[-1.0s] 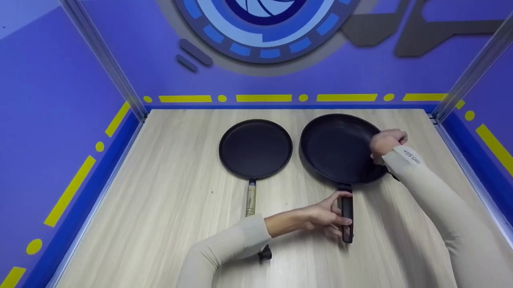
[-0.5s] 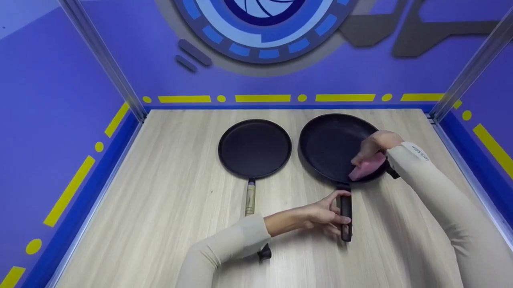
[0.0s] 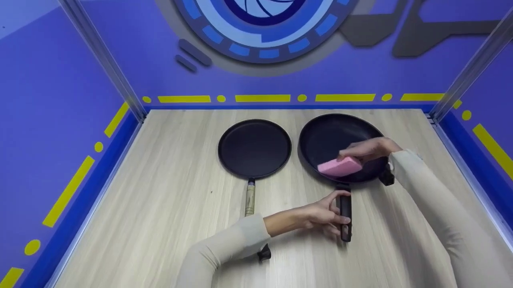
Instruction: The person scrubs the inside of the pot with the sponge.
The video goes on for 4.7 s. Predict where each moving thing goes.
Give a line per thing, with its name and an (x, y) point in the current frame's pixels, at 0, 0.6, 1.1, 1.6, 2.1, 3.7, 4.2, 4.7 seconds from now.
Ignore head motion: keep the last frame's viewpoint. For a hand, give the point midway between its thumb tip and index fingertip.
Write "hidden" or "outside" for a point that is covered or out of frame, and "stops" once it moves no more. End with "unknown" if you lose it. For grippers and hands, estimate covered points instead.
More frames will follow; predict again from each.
pink sponge: (340, 166) (315, 141) (329, 128) (330, 133) (320, 148) (339, 137) (321, 159) (335, 153)
right hand: (340, 164) (318, 143) (331, 128) (330, 132) (318, 151) (339, 143) (326, 162) unknown

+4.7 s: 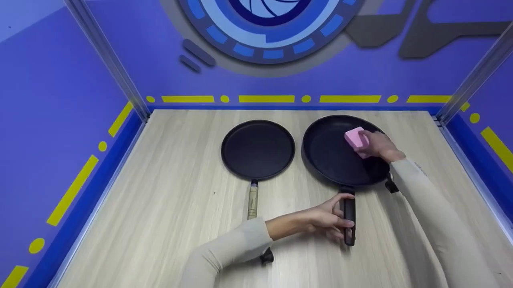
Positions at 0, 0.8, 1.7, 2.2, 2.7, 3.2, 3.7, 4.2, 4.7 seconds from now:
pink sponge: (339, 155) (363, 146) (345, 160) (334, 168) (352, 169) (362, 153) (362, 145) (382, 142) (405, 142)

